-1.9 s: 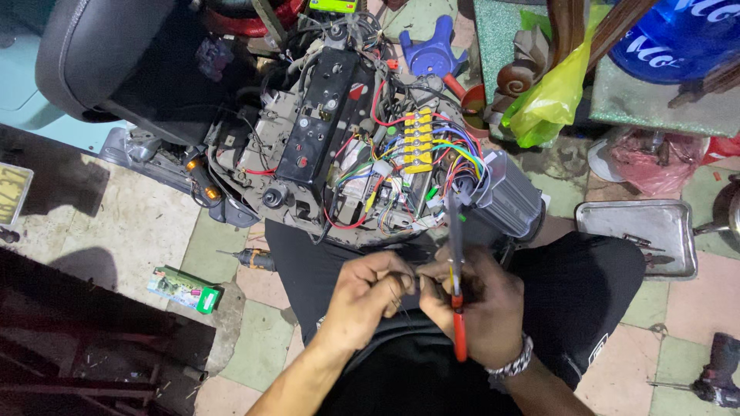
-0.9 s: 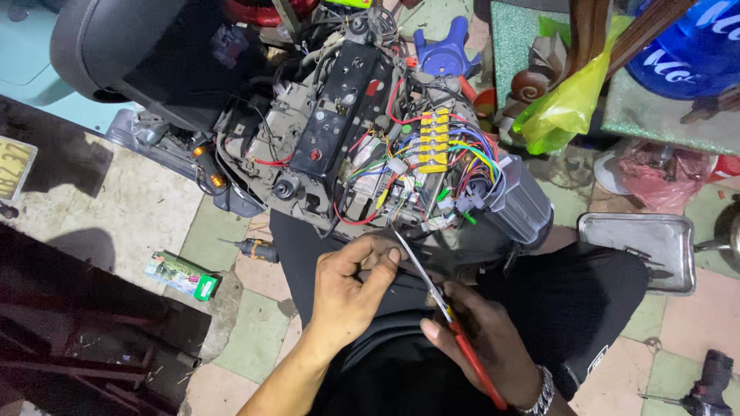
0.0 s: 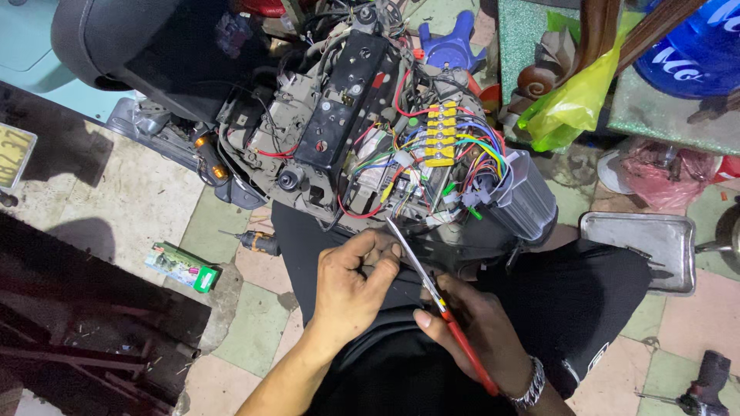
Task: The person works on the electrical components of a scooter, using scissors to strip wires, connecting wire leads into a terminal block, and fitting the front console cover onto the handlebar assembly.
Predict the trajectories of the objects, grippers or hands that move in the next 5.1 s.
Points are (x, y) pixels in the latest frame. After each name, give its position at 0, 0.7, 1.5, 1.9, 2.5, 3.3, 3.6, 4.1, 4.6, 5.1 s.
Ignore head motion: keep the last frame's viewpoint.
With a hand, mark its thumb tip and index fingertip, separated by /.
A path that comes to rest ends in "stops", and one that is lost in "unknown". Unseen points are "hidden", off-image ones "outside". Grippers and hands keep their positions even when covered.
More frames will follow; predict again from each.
scissors with red and yellow handles: (435, 296) (433, 293) (445, 280) (461, 265) (477, 259) (445, 258) (442, 257) (442, 257) (446, 249) (450, 238)
short thin black wire: (401, 255) (391, 247) (393, 251) (396, 266) (365, 263) (385, 269) (385, 270) (383, 270) (390, 275) (392, 272)
left hand: (392, 252)/(394, 251) (383, 245)/(388, 253) (380, 253)/(382, 265) (385, 263)/(387, 268) (351, 266)/(357, 278) (377, 264)/(381, 277) (375, 266)/(381, 278) (374, 265)/(378, 278) (380, 276)/(381, 280) (384, 279)/(382, 268)
right hand: (418, 319)/(426, 291) (418, 320)/(421, 314) (430, 303)/(421, 301) (418, 271)/(431, 240) (442, 259)/(454, 242) (403, 276)/(415, 244) (402, 275)/(414, 237) (400, 281)/(410, 243) (405, 274)/(416, 241) (405, 275)/(419, 236)

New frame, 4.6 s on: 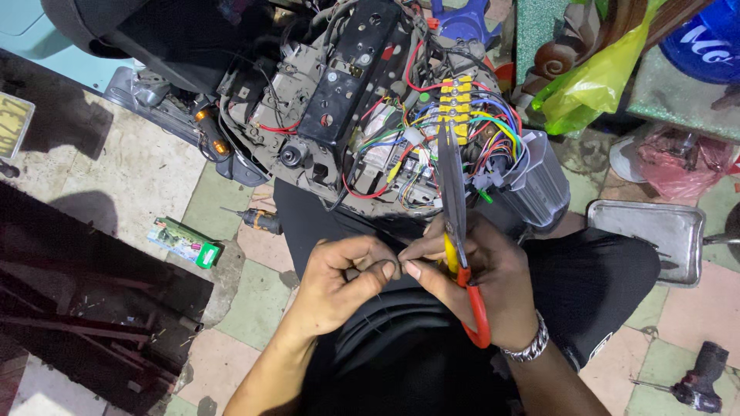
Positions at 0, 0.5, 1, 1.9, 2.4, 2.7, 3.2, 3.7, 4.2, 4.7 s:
scissors with red and yellow handles: (458, 245) (462, 234) (464, 232) (458, 278) (458, 288) (444, 287) (435, 282) (433, 293) stops
short thin black wire: (398, 268) (400, 265) (407, 269) (407, 269) (407, 269) (400, 260) (394, 258) (396, 258) (386, 254) (379, 256)
left hand: (386, 268)/(387, 272) (391, 272)/(391, 261) (394, 280)/(397, 275) (363, 261)/(356, 257) (401, 266)/(400, 264) (401, 260)/(397, 254) (400, 257)/(395, 256) (388, 264)/(393, 264) (376, 255)/(384, 262) (375, 254)/(382, 266)
right hand: (414, 269)/(427, 234) (414, 269)/(431, 229) (421, 252)/(438, 224) (422, 283)/(424, 272) (430, 299)/(439, 257) (420, 314)/(437, 266) (414, 303)/(433, 262) (414, 308)/(427, 281) (413, 313)/(425, 289) (413, 315)/(430, 273)

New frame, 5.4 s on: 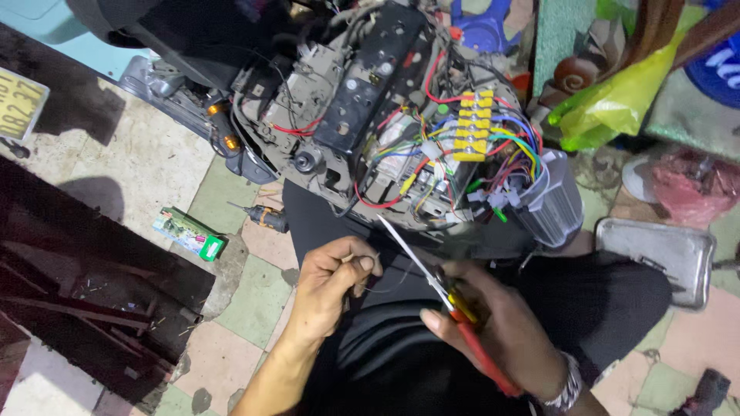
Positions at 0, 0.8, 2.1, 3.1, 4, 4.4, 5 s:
scissors with red and yellow handles: (442, 294) (213, 195) (379, 76) stops
short thin black wire: (384, 277) (260, 274) (446, 277) hidden hidden hidden hidden
left hand: (367, 263)/(374, 270) (248, 274)/(260, 277) (442, 278)/(432, 267) (515, 190)/(495, 170) (499, 184)/(493, 184) (502, 185)/(498, 183) (507, 188)/(502, 184)
right hand: (425, 326)/(423, 290) (215, 234)/(223, 183) (446, 291)/(445, 280) (550, 252)/(551, 246) (537, 225)/(547, 221) (532, 218)/(540, 213) (533, 215)/(540, 210)

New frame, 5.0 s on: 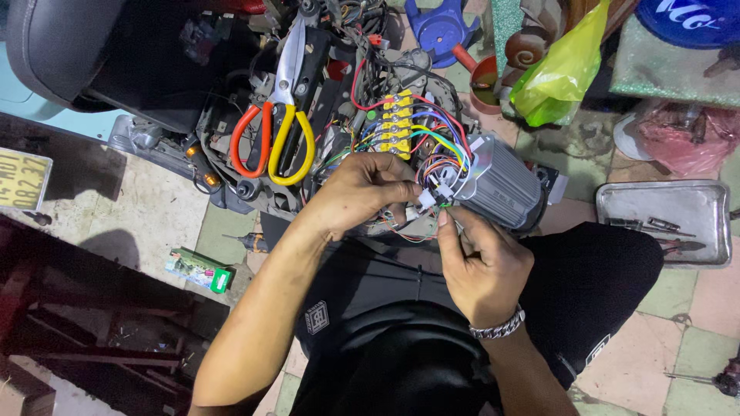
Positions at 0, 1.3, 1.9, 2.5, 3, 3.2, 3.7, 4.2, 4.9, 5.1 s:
left hand: (419, 191)/(418, 187) (359, 191)/(349, 192) (400, 244)/(404, 247) (381, 253)/(376, 228) (379, 248)/(379, 230) (369, 244)/(374, 218) (387, 247)/(392, 241) (369, 233)/(379, 220) (388, 245)/(388, 234) (383, 245)/(395, 233)
right hand: (443, 214)/(450, 207) (437, 208)/(432, 209) (456, 233)/(474, 220) (400, 252)/(404, 238) (395, 257)/(390, 243) (402, 255)/(396, 244) (397, 256)/(393, 249) (407, 247)/(404, 237) (407, 247)/(411, 236) (413, 251)/(412, 244)

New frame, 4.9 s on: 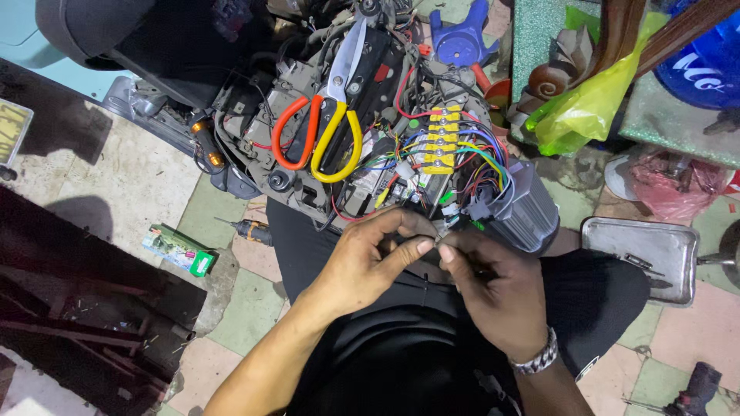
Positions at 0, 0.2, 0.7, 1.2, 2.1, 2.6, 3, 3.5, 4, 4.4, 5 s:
white plastic wire connector: (405, 170) (405, 170) (405, 170) (405, 170) (398, 179) (399, 183) (408, 186) (405, 188) (406, 187) stops
left hand: (425, 246)/(424, 235) (421, 245)/(432, 235) (426, 246)/(424, 240) (410, 199)/(395, 197) (411, 187)/(401, 170) (416, 194)/(405, 174) (406, 179)/(408, 172) stops
right hand: (444, 251)/(447, 240) (449, 256)/(444, 249) (443, 257)/(437, 256) (441, 252)/(445, 244) (453, 224)/(459, 222) (436, 219)/(443, 214) (428, 214)/(435, 209) (425, 206)/(435, 202) (426, 205)/(433, 200) (426, 203)/(431, 199) (425, 200)/(431, 190)

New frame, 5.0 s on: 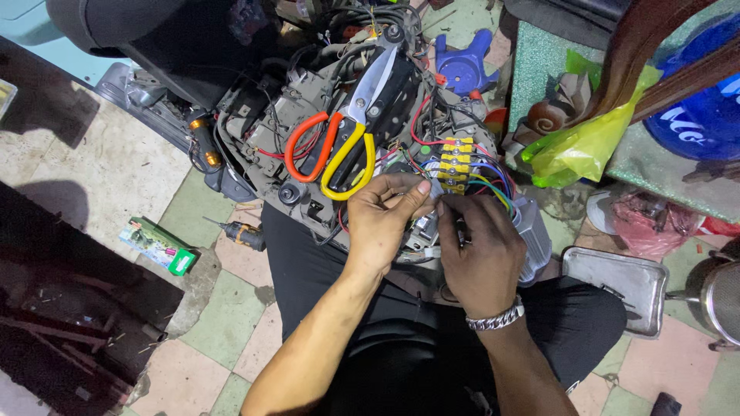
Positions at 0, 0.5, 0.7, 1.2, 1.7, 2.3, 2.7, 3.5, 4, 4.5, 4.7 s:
black tool with orange rings: (203, 141) (203, 141) (203, 141) (203, 141) (203, 141) (203, 141) (203, 141) (203, 141) (203, 141) (192, 187) (113, 203)
left hand: (424, 187)/(423, 181) (426, 187)/(423, 182) (427, 187)/(422, 183) (423, 186)/(419, 181) (424, 190)/(422, 184) (428, 193)/(427, 189) (387, 267)/(375, 246) (213, 387)/(208, 369) (179, 199)/(178, 200) (191, 202)/(200, 204) (114, 234)/(127, 233)
right hand: (441, 207)/(448, 199) (442, 205)/(446, 198) (439, 203)/(445, 198) (440, 210)/(445, 201) (440, 210)/(443, 200) (441, 215)/(446, 209) (417, 248)/(418, 226) (195, 391)/(197, 364) (192, 332)/(206, 319) (183, 276)/(210, 260) (38, 242)/(85, 208)

